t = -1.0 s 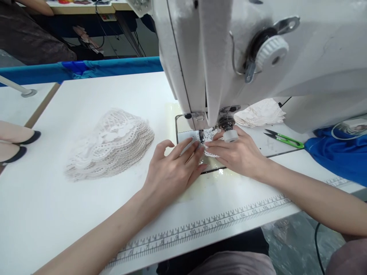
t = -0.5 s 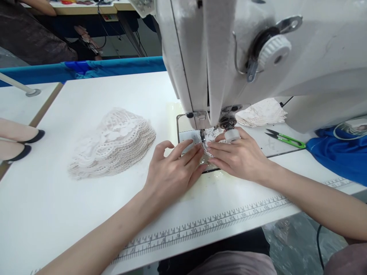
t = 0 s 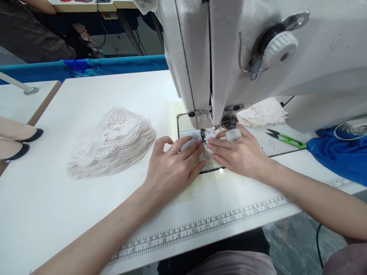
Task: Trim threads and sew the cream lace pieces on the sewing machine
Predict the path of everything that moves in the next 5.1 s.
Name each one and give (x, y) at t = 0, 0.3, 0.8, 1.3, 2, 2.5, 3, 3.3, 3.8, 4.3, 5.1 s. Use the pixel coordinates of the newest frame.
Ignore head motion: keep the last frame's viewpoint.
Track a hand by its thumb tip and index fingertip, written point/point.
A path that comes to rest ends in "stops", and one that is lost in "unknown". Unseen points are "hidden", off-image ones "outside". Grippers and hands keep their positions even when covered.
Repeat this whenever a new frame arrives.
cream lace piece: (209, 147) (208, 145) (206, 144) (213, 148) (198, 156) (199, 149) (198, 147) (197, 143) (195, 141) (192, 138) (189, 137)
left hand: (204, 157)/(205, 149) (203, 156)/(206, 148) (201, 152)/(205, 145) (207, 159)/(214, 147) (181, 146)/(185, 141) (204, 161)/(206, 146) (206, 165)/(206, 150) (199, 163)/(205, 154) (199, 160)/(207, 152) (201, 166)/(209, 155) (201, 164)/(211, 153)
right hand: (212, 151)/(210, 146) (213, 149)/(210, 145) (213, 147)/(211, 144) (219, 139)/(212, 136) (233, 143)/(219, 151) (222, 151)/(211, 157) (225, 149)/(212, 156) (219, 152)/(209, 152) (215, 148)/(211, 154) (212, 159)/(208, 156) (222, 146)/(209, 147)

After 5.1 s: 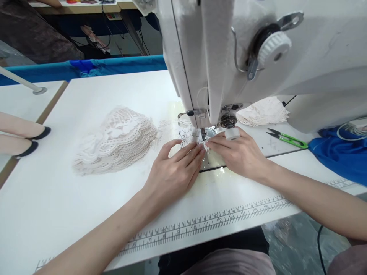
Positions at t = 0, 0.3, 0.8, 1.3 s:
cream lace piece: (189, 136) (189, 136) (185, 133) (180, 126)
left hand: (201, 162)/(210, 152) (200, 163)/(209, 154) (199, 156)/(208, 147) (198, 150)/(202, 137)

